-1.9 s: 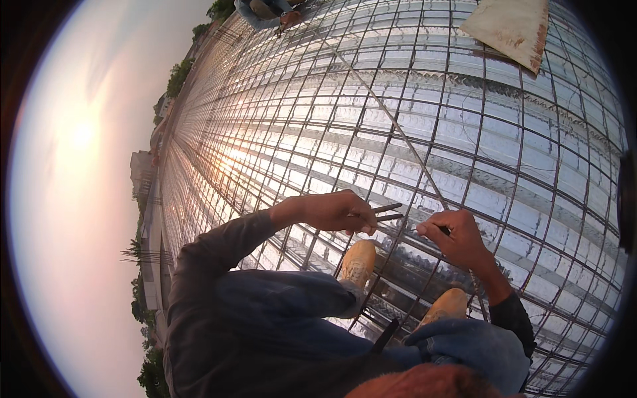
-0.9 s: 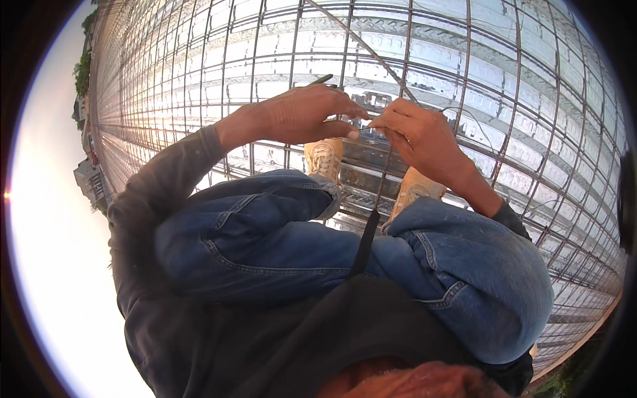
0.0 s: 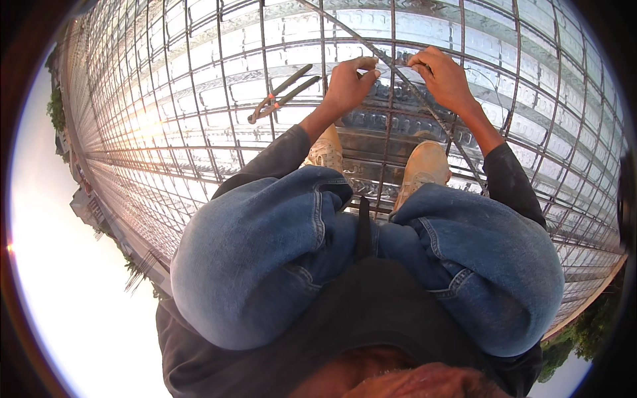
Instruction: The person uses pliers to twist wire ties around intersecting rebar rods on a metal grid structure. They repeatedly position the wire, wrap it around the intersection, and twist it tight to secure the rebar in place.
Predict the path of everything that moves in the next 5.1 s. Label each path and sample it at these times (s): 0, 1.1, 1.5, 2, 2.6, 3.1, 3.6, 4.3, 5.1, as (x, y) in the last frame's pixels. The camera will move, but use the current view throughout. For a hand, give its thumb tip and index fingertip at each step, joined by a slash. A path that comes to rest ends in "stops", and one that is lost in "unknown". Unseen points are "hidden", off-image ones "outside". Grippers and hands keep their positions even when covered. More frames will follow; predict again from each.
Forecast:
thin metal tie wire: (396, 64) (400, 56) (405, 66) (408, 73) (394, 80) (398, 68) (394, 67) (396, 65) (389, 65)
left hand: (376, 74)/(372, 62) (374, 62)/(363, 55) (384, 62)/(368, 58) (387, 64)/(364, 62) (389, 81)/(385, 57) (396, 79)/(387, 60) (400, 75)/(374, 62) (397, 63)/(381, 54) (381, 48)/(371, 35)
right hand: (416, 64)/(412, 63) (381, 70)/(388, 54) (395, 76)/(399, 65) (414, 68)/(417, 65) (396, 93)/(392, 83) (408, 73)/(405, 61) (402, 63)/(401, 57) (407, 81)/(406, 74) (471, 99)/(460, 80)

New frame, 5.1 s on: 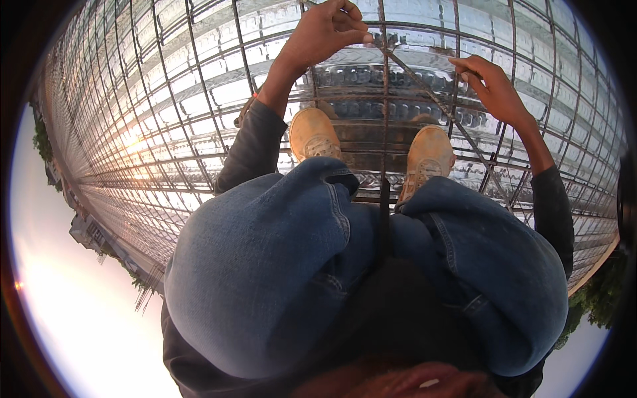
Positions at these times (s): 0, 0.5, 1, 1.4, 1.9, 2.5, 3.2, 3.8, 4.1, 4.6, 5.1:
pliers with black and orange handles: (245, 112) (265, 98) (258, 98) (372, 129) (435, 73) (420, 68) (421, 65) (423, 64) (425, 57) (410, 50) (419, 52)
left hand: (365, 32)/(352, 20) (297, 90)/(278, 65) (296, 92)/(297, 64) (404, 168)/(423, 167) (388, 105)/(395, 86) (390, 58)/(380, 51) stops
right hand: (465, 78)/(451, 59) (528, 28)/(517, 23) outside (413, 98)/(390, 123) (446, 85)/(448, 81) (480, 71)/(465, 65) (486, 74)/(473, 70) (484, 70)/(472, 66) (478, 59)/(473, 57) (460, 50)/(463, 47) (461, 72)/(459, 41)

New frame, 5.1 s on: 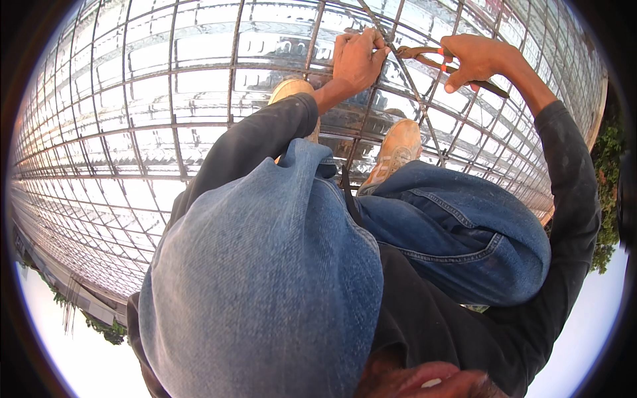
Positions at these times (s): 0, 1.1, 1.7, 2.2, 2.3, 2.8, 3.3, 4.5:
pliers with black and orange handles: (448, 62) (449, 53) (444, 48) (447, 58) (448, 56) (449, 58) (444, 43) (446, 55)
right hand: (452, 83)/(452, 59) (469, 60)/(458, 42) (464, 48)/(454, 36) (461, 60)/(459, 56) (461, 58)/(459, 52) (473, 83)/(469, 63) (462, 50)/(455, 34) (475, 77)/(466, 55)

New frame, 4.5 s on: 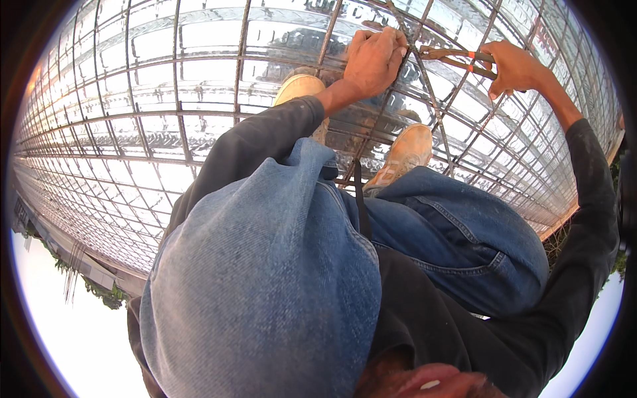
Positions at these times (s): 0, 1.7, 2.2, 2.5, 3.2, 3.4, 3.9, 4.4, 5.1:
pliers with black and orange handles: (472, 63) (468, 60) (470, 58) (467, 58) (468, 61) (476, 65) (492, 70) (474, 71) (452, 52)
thin metal tie wire: (411, 48) (409, 52) (411, 49) (409, 47) (408, 48) (407, 44) (430, 53) (462, 67) (486, 57)
left hand: (403, 51)/(401, 44) (402, 53)/(400, 47) (401, 49)/(399, 42) (400, 49)/(398, 44) (398, 48)/(395, 43) (400, 49)/(397, 43) (441, 59)/(417, 48) (460, 54)/(472, 60) (434, 31)/(446, 37)
right hand: (499, 91)/(492, 66) (504, 79)/(510, 69) (510, 71)/(502, 44) (505, 67)/(498, 45) (491, 74)/(509, 75) (497, 88)/(512, 94) (512, 94)/(531, 86) (492, 100)/(505, 105) (491, 98)/(493, 88)

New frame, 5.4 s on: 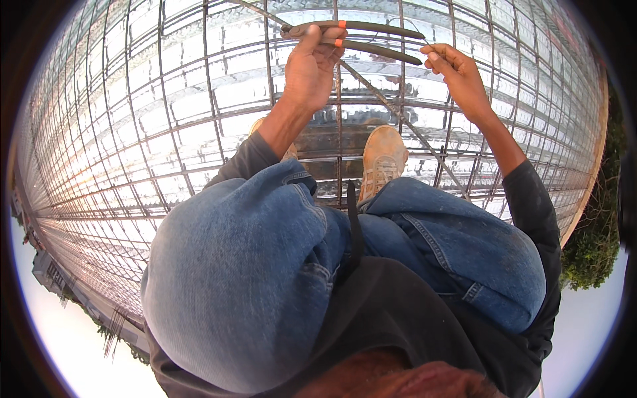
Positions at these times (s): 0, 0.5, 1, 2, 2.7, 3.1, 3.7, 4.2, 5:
pliers with black and orange handles: (348, 36) (326, 30) (375, 25) (399, 34) (426, 38) (412, 13) (462, 22) (492, 44) (512, 72)
thin metal tie wire: (398, 25) (364, 49) (349, 51) (353, 46) (367, 47) (352, 38) (312, 26) (340, 5) (363, 8)
left hand: (311, 29)/(332, 25) (290, 31)/(311, 25) (329, 24)/(340, 24) (352, 50)/(369, 52) (368, 54)/(378, 61) (348, 41)/(366, 49) (284, 27)/(299, 21) outside unknown
right hand: (430, 55)/(421, 52) (408, 81)/(410, 61) (391, 52)/(378, 15) (439, 55)/(430, 52) (468, 60)/(468, 62) (461, 53)/(459, 54) (481, 52)/(481, 51) (490, 65)/(492, 66) (460, 58)/(435, 47)

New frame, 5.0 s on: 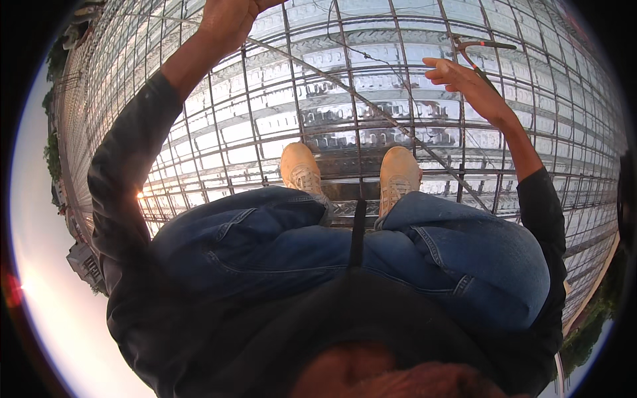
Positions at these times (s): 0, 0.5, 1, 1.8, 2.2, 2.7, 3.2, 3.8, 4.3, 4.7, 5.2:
thin metal tie wire: (348, 45) (386, 37) (420, 34) (399, 100) (396, 116) (390, 120) (398, 127) (401, 124) (405, 125) (408, 120) (421, 117)
left hand: outside outside (353, 15)/(369, 25) (391, 137)/(385, 136) (365, 139)/(361, 140) (376, 139)/(372, 131) (387, 144)/(389, 133) (390, 146)/(394, 138) (394, 133)/(394, 131) stops
right hand: (442, 70)/(431, 65) (439, 61)/(454, 83) (559, 38)/(562, 24) (423, 77)/(414, 69) (427, 104)/(425, 102) (408, 104)/(407, 105) (406, 121)/(407, 121) (411, 114)/(413, 113) (412, 116)/(415, 118) (419, 114)/(419, 113) (446, 112)/(450, 110)

